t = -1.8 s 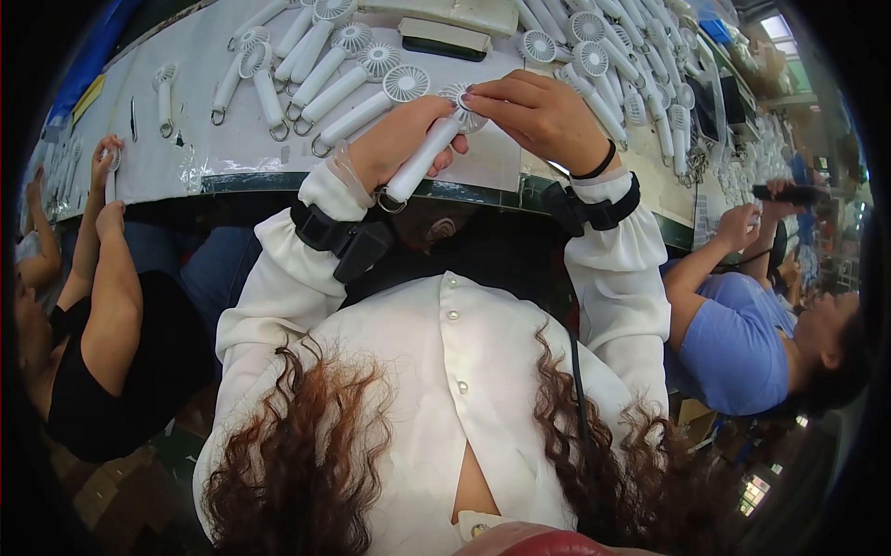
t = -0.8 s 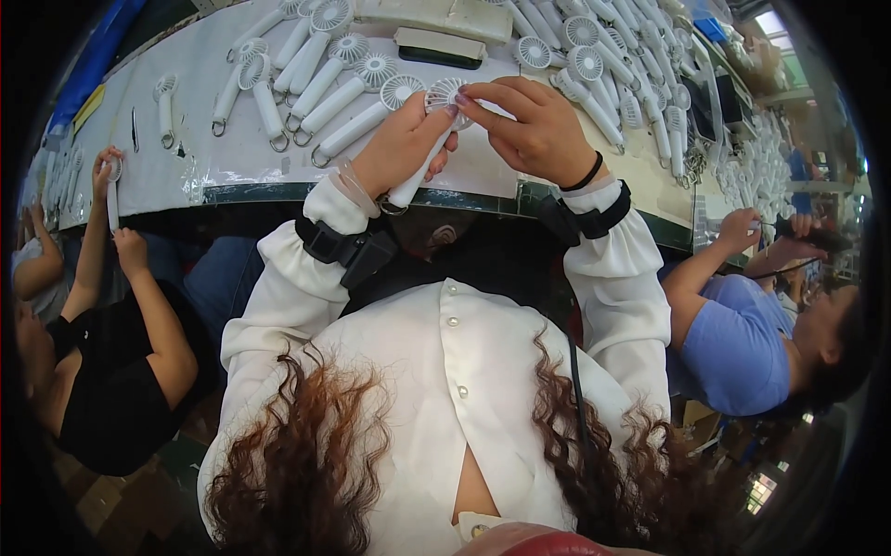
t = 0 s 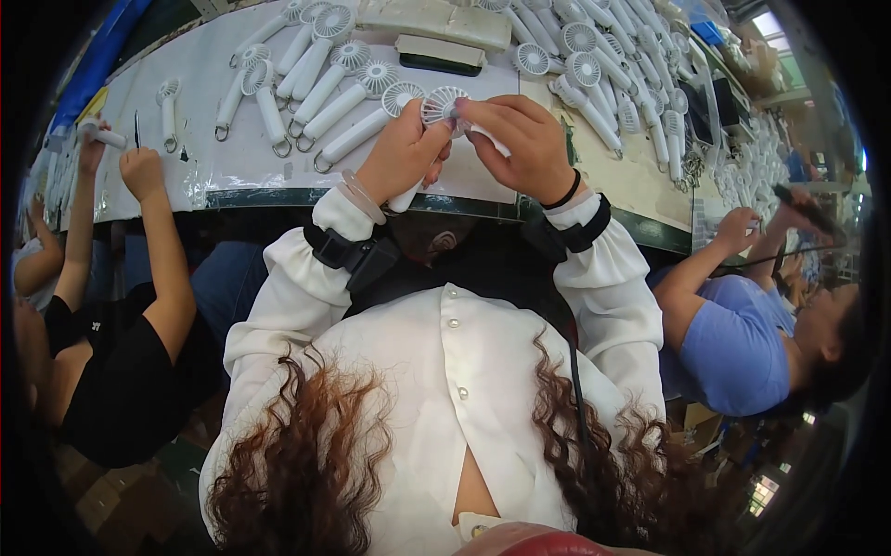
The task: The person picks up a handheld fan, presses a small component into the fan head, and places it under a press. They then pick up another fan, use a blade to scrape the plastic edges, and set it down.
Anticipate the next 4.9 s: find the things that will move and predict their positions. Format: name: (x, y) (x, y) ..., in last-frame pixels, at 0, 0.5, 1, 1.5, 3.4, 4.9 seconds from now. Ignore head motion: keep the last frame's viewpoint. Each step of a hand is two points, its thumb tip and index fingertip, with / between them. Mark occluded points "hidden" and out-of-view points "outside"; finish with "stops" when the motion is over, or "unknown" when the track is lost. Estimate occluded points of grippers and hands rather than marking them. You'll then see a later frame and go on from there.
white handheld fan: (426, 150) (435, 142) (438, 133) (441, 109) (443, 37) (450, 141)
left hand: (446, 123)/(444, 126) (451, 125)/(451, 118) (458, 117)/(444, 106) (452, 123)/(431, 92) (435, 54)/(439, 30) (460, 114)/(474, 119)
right hand: (481, 137)/(463, 109) (465, 107)/(450, 84) (466, 90)/(453, 73) (465, 75)/(460, 56) unknown

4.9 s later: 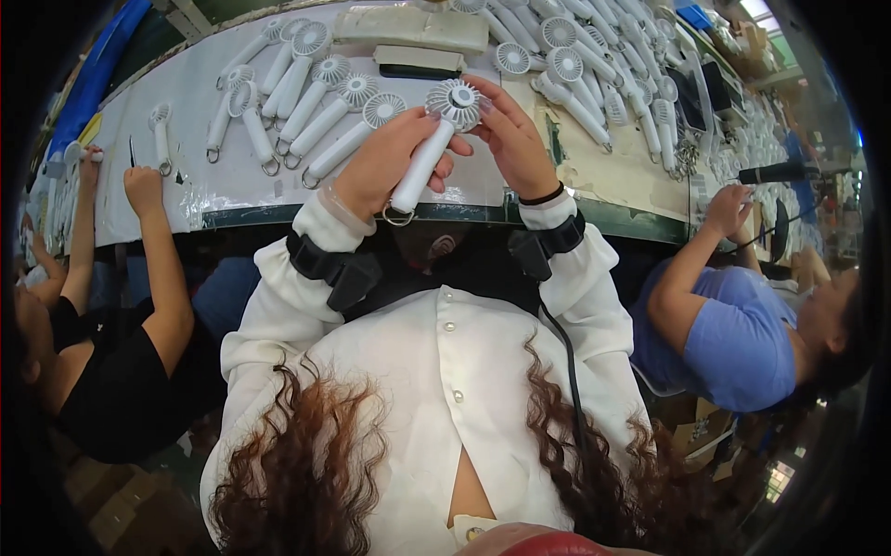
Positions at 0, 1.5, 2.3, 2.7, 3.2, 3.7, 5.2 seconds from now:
white handheld fan: (432, 149) (427, 154) (420, 156) (417, 154) (414, 159) (414, 166) (420, 150)
left hand: (437, 121)/(454, 124) (435, 121)/(447, 135) (427, 121)/(437, 135) (425, 123)/(438, 132) (422, 127)/(436, 136) (426, 131)/(435, 143) (435, 131)/(435, 131)
right hand: (485, 103)/(467, 78) (479, 117)/(466, 102) (487, 122)/(458, 108) (493, 126)/(456, 113) (488, 130)/(452, 115) (486, 134)/(448, 122) (449, 115)/(437, 87)

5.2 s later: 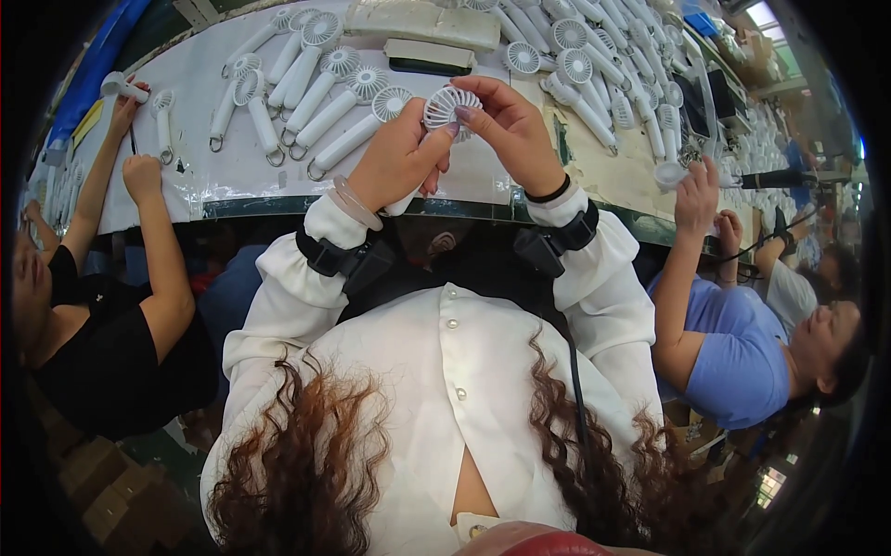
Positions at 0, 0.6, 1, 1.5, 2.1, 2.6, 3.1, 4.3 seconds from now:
white handheld fan: (430, 147) (432, 105) (439, 45) (423, 30) (431, 25) (422, 28) (414, 32) (419, 115)
left hand: (447, 129)/(447, 128) (443, 76)/(442, 84) (448, 82)/(429, 47) (428, 58)/(421, 32) (428, 51)/(425, 31) (421, 48)/(419, 29) (415, 45)/(414, 25) (395, 157)/(400, 124)
right hand: (462, 114)/(452, 84) (451, 64)/(454, 49) (451, 23)/(469, 15) (455, 23)/(456, 15) unknown

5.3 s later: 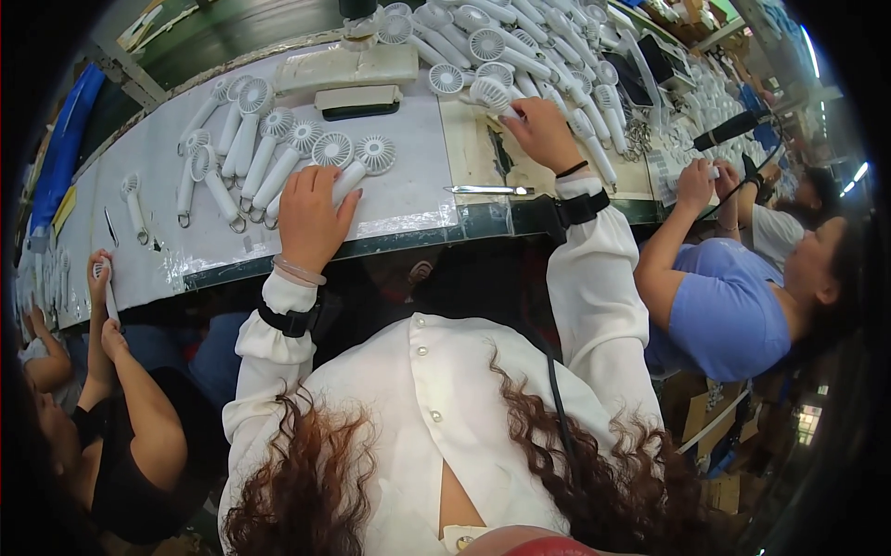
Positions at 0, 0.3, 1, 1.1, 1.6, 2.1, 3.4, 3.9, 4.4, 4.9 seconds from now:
white handheld fan: (515, 111) (458, 124) (369, 177) (367, 181) (357, 189) (354, 193) (355, 206) stops
left hand: (351, 193)/(338, 174) (386, 161)/(371, 137) (381, 151)/(396, 145) (383, 153)/(396, 147) (380, 155)/(388, 156) (378, 156)/(386, 164) (367, 151)/(391, 165) (377, 165)/(396, 176) (367, 161)/(395, 174) (363, 162)/(391, 173)
right hand: (502, 123)/(510, 112) (462, 125)/(453, 125) (411, 103)/(403, 97) (403, 110)/(399, 103) (412, 141)/(402, 123) (414, 145)/(392, 128) (403, 151)/(376, 140) (404, 150)/(376, 142) (406, 155)/(377, 152) (406, 155)/(381, 154)

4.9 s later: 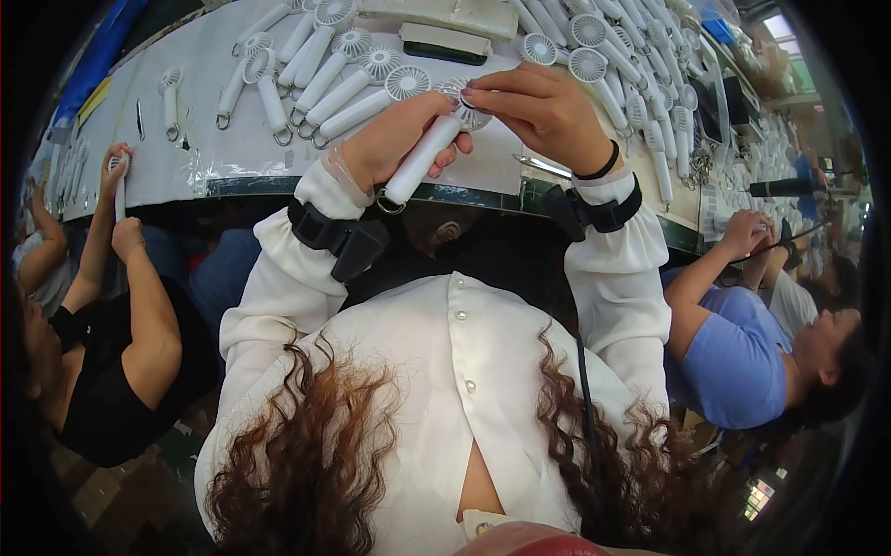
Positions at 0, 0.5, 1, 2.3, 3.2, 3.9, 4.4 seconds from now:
white handheld fan: (433, 145) (434, 146) (434, 144) (432, 144) (435, 137) (455, 69) (443, 33)
left hand: (446, 102)/(470, 122) (445, 105)/(469, 129) (450, 108)/(462, 126) (455, 109)/(457, 120) (457, 110)/(458, 113) (461, 99)/(441, 61) (439, 53)/(432, 32)
right hand: (493, 107)/(471, 98) (500, 115)/(472, 100) (507, 117)/(470, 100) (488, 114)/(467, 96) (466, 100)/(461, 75) (477, 30)/(481, 18) (466, 17)/(473, 13)

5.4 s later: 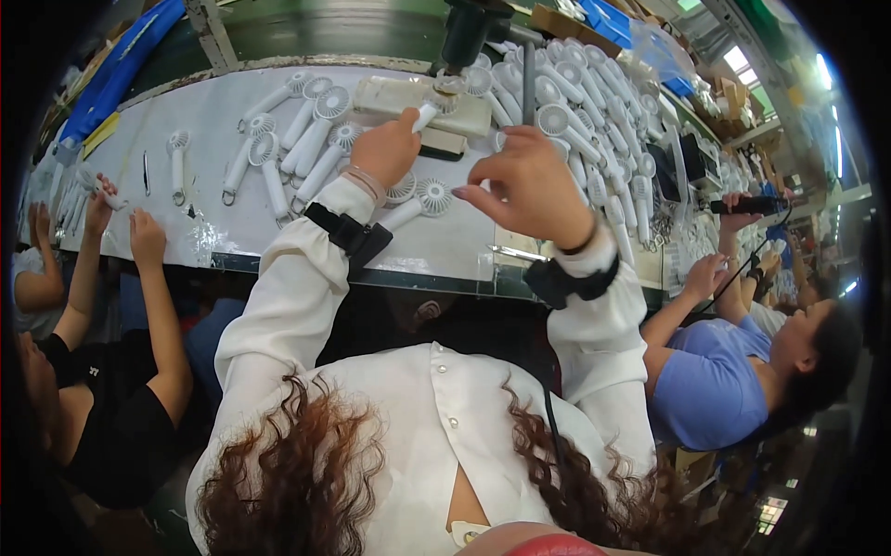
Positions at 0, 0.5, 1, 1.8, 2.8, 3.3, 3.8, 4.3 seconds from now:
white handheld fan: (423, 117) (423, 127) (415, 168) (448, 218) (424, 220) (415, 186) (387, 187) (365, 177)
hand press lever: (529, 83) (584, 41) hidden hidden hidden hidden hidden hidden
left hand: (414, 134)/(411, 118) (414, 144)/(414, 121) (404, 194)/(401, 160) (456, 234)/(447, 206) (426, 230)/(429, 220) (427, 194)/(424, 189) (396, 191)/(395, 186) (375, 179)/(374, 177)
right hand: (467, 204)/(478, 194) (633, 14)/(612, 7) (496, 86)/(499, 64) (459, 208)/(474, 166) (524, 241)/(527, 232) (530, 235)/(533, 229) stops

